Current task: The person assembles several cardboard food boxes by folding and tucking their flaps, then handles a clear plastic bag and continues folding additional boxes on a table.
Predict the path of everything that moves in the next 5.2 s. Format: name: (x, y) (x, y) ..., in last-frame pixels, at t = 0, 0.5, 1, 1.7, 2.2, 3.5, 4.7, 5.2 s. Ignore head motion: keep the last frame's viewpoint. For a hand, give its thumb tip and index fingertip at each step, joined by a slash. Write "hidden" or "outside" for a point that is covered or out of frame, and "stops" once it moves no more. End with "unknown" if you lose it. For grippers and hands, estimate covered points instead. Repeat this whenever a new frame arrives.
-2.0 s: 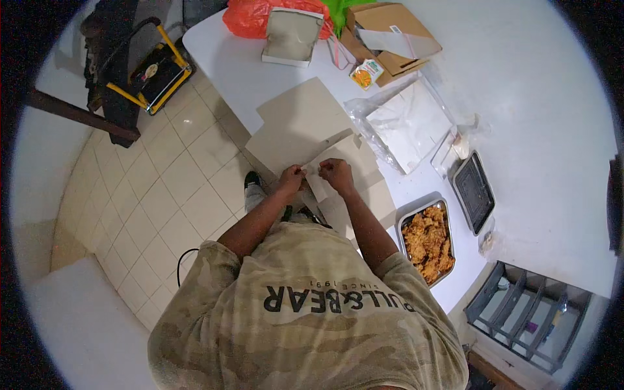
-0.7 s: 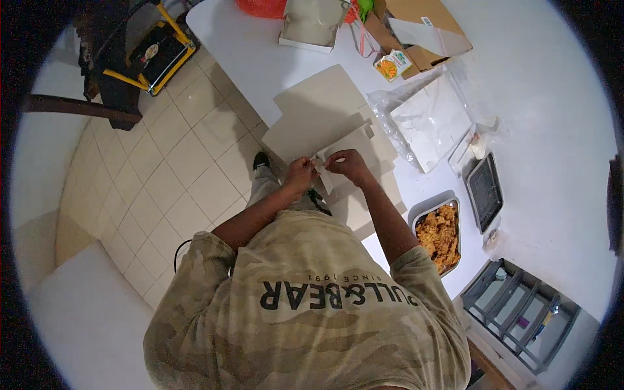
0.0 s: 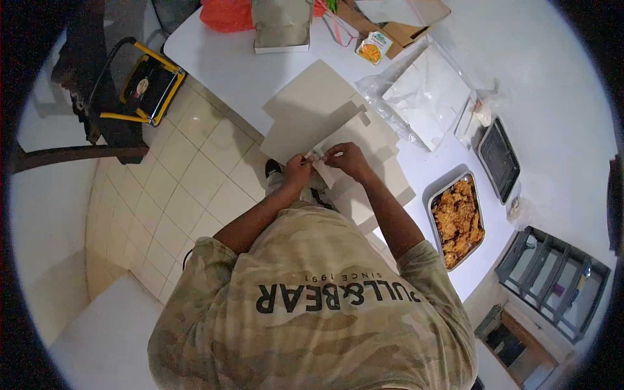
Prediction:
grey-white folding cardboard food box: (361, 171) (359, 164) (355, 147) (366, 153) (363, 152) (374, 162) (352, 161) (357, 160)
left hand: (315, 157)/(313, 160) (309, 153)/(307, 156) (316, 120)/(311, 113) (339, 125)/(331, 120) (338, 139)/(330, 133) (342, 147)/(338, 132) (292, 146)/(288, 139) (303, 149)/(311, 149)
right hand: (327, 159)/(329, 157) (321, 155)/(322, 152) (325, 118)/(325, 114) (353, 132)/(352, 131) (350, 142)/(351, 139) (353, 140)/(348, 131) (304, 150)/(307, 147) (314, 152)/(313, 149)

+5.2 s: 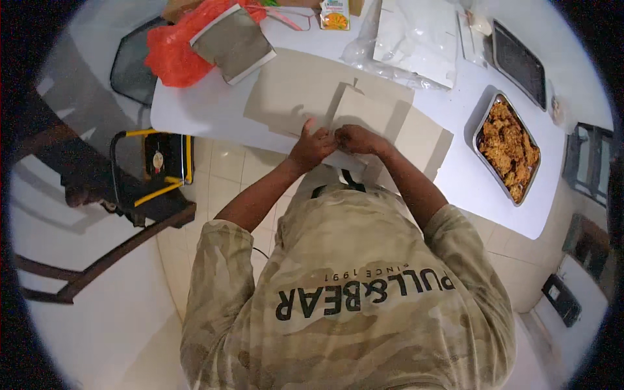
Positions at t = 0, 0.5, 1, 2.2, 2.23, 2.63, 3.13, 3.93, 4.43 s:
grey-white folding cardboard food box: (384, 132) (388, 140) (385, 142) (381, 82) (382, 82) (391, 58) (327, 114) (324, 116) (319, 119)
left hand: (328, 146)/(335, 143) (331, 147)/(336, 145) (347, 144)/(346, 139) (398, 24)/(391, 19) (414, 30)/(407, 24) (518, 106)/(508, 93) (370, 124)/(368, 122) (363, 126)/(362, 125) (370, 136)/(370, 132)
right hand: (339, 143)/(338, 141) (359, 140)/(361, 140) (363, 94)/(362, 90) (415, 38)/(410, 40) (427, 44)/(421, 45) (500, 99)/(500, 96) (381, 132)/(380, 140) (372, 133)/(368, 141) (370, 135)/(365, 138)

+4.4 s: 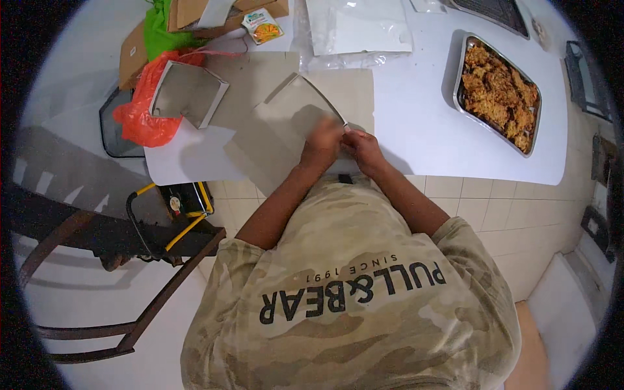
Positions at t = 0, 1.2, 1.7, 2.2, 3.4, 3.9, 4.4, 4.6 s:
grey-white folding cardboard food box: (288, 135) (366, 121) (382, 127) (376, 124) (371, 111) (370, 111) (362, 110) (361, 110)
left hand: (342, 135)/(341, 129) (406, 164)/(410, 159) (421, 163)/(425, 153) (418, 160)/(422, 150) (376, 154)/(380, 159) (370, 150)/(366, 152) (359, 147)/(354, 151) (360, 145)/(354, 151)
right hand: (345, 131)/(341, 136) (419, 165)/(418, 159) (436, 159)/(434, 155) (434, 147)/(432, 136) (401, 144)/(397, 139) (396, 146)/(393, 142) (386, 148)/(384, 143) (383, 157)/(382, 151)

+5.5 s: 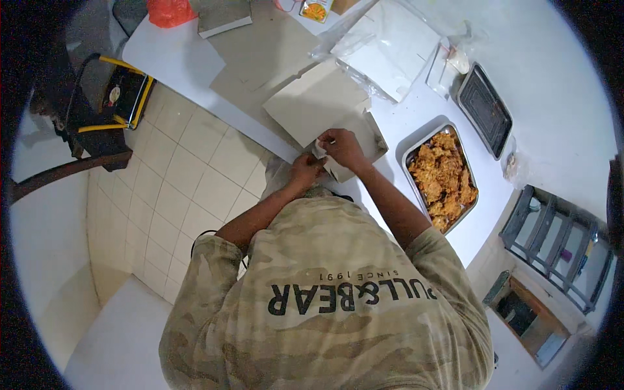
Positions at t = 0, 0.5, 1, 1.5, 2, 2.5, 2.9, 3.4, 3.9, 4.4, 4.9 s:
grey-white folding cardboard food box: (327, 117) (326, 121) (318, 124) (320, 122) (314, 123) (312, 123) (312, 121) (315, 121) (326, 135) (344, 149) (351, 142)
left hand: (325, 161)/(316, 162) (312, 148)/(308, 150) (302, 153)/(295, 147) (301, 151)/(299, 150) (303, 154)/(298, 145) (303, 152)/(295, 139) (305, 154)/(297, 136) (300, 143)/(293, 137) (297, 144)/(296, 139) (313, 155)/(315, 146) (315, 140)/(320, 129)
right hand: (322, 142)/(322, 141) (314, 149)/(319, 146) (313, 136)/(315, 131) (357, 116)/(363, 104) (355, 127)/(352, 103) (355, 135)/(354, 120) (348, 137)/(340, 117) (356, 119)/(358, 114) (357, 147)/(362, 147) (371, 171)/(373, 175) (366, 171)/(374, 170)

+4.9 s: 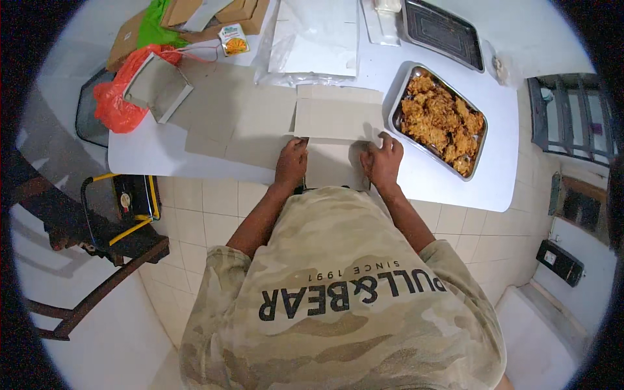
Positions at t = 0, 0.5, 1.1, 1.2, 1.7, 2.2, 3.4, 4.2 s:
left hand: (306, 152)/(305, 140) (310, 157)/(310, 148) (308, 150)/(304, 147) (310, 149)/(306, 149) (313, 151)/(314, 155) (315, 151)/(308, 146) (307, 151)/(302, 150) (309, 146)/(302, 145)
right hand: (365, 155)/(371, 150) (312, 146)/(318, 148) (319, 149)/(324, 148) (319, 149)/(323, 149) (318, 149)/(320, 155) (320, 143)/(316, 149) (311, 148)/(309, 151) (368, 151)/(369, 147)

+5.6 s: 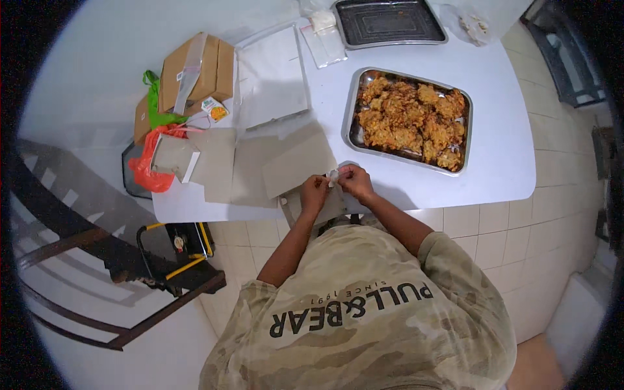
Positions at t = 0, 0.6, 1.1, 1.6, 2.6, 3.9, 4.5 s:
grey-white folding cardboard food box: (305, 175) (305, 188) (306, 181) (304, 175) (305, 173) (310, 175) (316, 173)
left hand: (329, 179)/(326, 183) (326, 190)/(328, 192) (324, 187)/(325, 191) (325, 189)/(322, 190) (322, 200)/(323, 196) (321, 209)/(319, 207) (325, 206)/(322, 205)
right hand: (337, 181)/(339, 173) (335, 187)/(334, 176) (333, 189)/(334, 180) (332, 191)/(336, 181) (332, 194)/(328, 189) (326, 201)/(325, 200) (330, 197)/(329, 196)

